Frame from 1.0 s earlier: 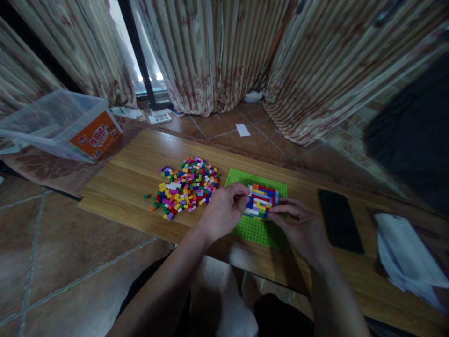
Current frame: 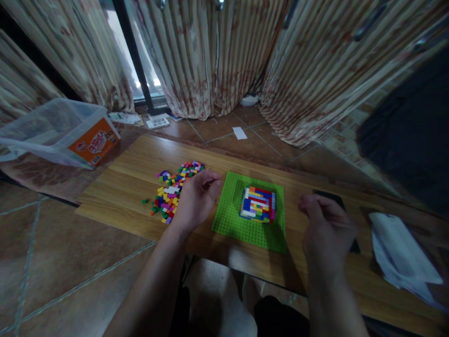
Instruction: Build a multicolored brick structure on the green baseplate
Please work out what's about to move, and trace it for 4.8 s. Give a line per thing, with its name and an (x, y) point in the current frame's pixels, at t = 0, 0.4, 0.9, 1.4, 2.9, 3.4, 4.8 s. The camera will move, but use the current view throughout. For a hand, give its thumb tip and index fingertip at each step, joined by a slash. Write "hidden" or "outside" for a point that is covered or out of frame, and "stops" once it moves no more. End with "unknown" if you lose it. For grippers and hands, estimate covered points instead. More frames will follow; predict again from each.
small magenta brick: hidden hidden hidden (213, 199) (262, 209) (265, 210) (270, 209)
left hand: (223, 184)/(223, 182) (165, 159)/(166, 161) (162, 161)/(162, 161) (170, 162)/(169, 161) (193, 168)/(191, 166) stops
right hand: (307, 197)/(306, 200) (239, 210)/(234, 210) (218, 205)/(212, 200) (214, 201)/(210, 202) (265, 212)/(262, 212) (268, 212)/(265, 213) (268, 209)/(270, 209)

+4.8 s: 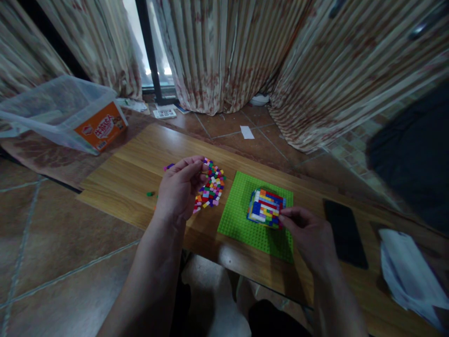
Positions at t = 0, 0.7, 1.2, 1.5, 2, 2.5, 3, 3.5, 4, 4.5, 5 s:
small dark brick: hidden hidden hidden hidden (211, 205) (223, 210) (287, 218) (279, 222) stops
left hand: (206, 165)/(204, 161) (196, 160)/(194, 159) (186, 159)/(185, 157) (182, 159)/(181, 156) (184, 159)/(184, 157) (188, 160)/(187, 157) (197, 161)/(195, 158) stops
right hand: (279, 214)/(280, 215) (238, 217)/(229, 217) (212, 209)/(207, 206) (214, 206)/(209, 204) (213, 208)/(211, 205) (226, 213)/(221, 211) (291, 221)/(287, 219) (283, 222)/(280, 224) stops

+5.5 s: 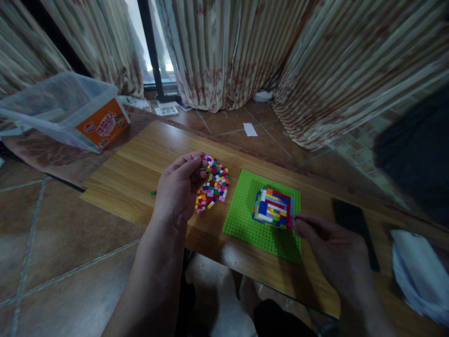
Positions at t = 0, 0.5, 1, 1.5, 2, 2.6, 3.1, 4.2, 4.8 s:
small dark brick: (295, 220) (287, 223) (286, 222) (285, 221) (293, 221) (290, 222) (289, 223) hidden hidden
left hand: (205, 158)/(204, 157) (204, 159)/(203, 156) (204, 159)/(202, 157) (203, 159)/(201, 156) (203, 159)/(201, 157) (202, 158)/(200, 156) (202, 158)/(199, 156) (189, 157)/(189, 154) (197, 158)/(196, 156)
right hand: (298, 222)/(295, 219) (292, 225)/(288, 224) (292, 224)/(286, 224) (289, 222)/(288, 223) (292, 222)/(293, 225) (292, 221)/(293, 224) (289, 221)/(290, 223) (222, 216)/(215, 209) (218, 203)/(215, 204)

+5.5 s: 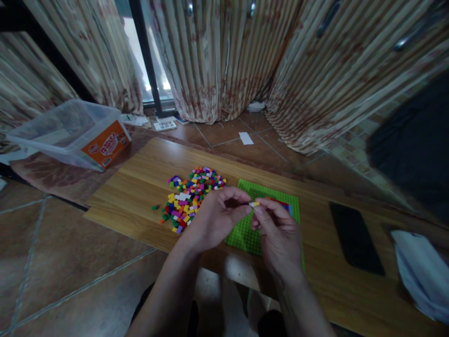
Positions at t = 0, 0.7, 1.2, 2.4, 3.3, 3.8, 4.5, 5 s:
small yellow brick: (257, 203) (292, 207) (299, 222) hidden hidden (286, 235) stops
small white brick: (252, 204) (238, 200) (234, 197) (240, 201) (243, 202) (265, 215) (284, 225) (303, 224)
left hand: (256, 209)/(255, 208) (241, 204)/(241, 206) (237, 201)/(237, 202) (242, 203)/(240, 206) (244, 205)/(245, 206) (264, 220)/(269, 219) (280, 228)/(286, 228) (276, 224)/(283, 220)
right hand: (255, 208)/(256, 202) (293, 208)/(291, 202) (302, 224)/(300, 219) (289, 236)/(287, 232) (284, 232)/(285, 233) (304, 225)/(301, 221) (290, 227)/(281, 224) (305, 226)/(306, 224)

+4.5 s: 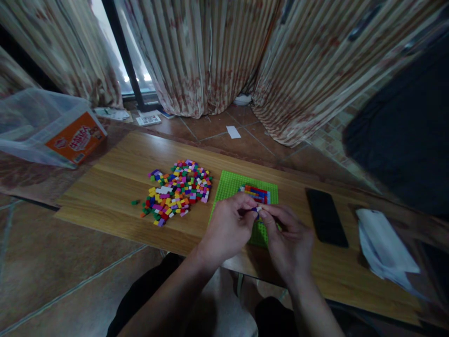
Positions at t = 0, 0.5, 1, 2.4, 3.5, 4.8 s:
small white brick: (259, 210) (275, 207) (286, 208) hidden hidden hidden
left hand: (255, 212)/(260, 212) (252, 210)/(258, 205) (250, 206)/(255, 203) (245, 204)/(251, 201) (245, 205)/(252, 203) (257, 216)/(267, 210)
right hand: (264, 211)/(256, 209) (275, 209)/(278, 207) (287, 204)/(285, 208) (266, 217)/(267, 218) (264, 217)/(269, 216) (260, 220)/(253, 215)

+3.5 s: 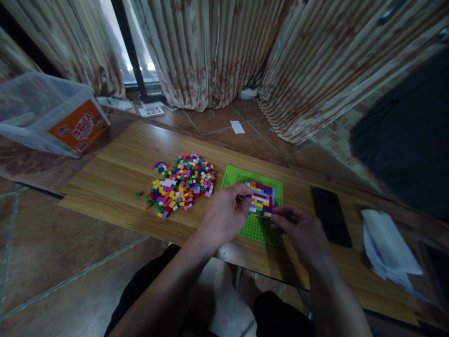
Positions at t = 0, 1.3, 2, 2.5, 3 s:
small purple brick: hidden (265, 211) (281, 212) (274, 214) (273, 214)
left hand: (250, 200)/(258, 198) (262, 212)/(273, 207) (252, 203)/(258, 199) (244, 201)/(250, 197) (242, 205)/(245, 205)
right hand: (269, 214)/(273, 212) (265, 216)/(259, 211) (282, 215)/(280, 210) (275, 216)/(272, 215) (273, 215)/(273, 216)

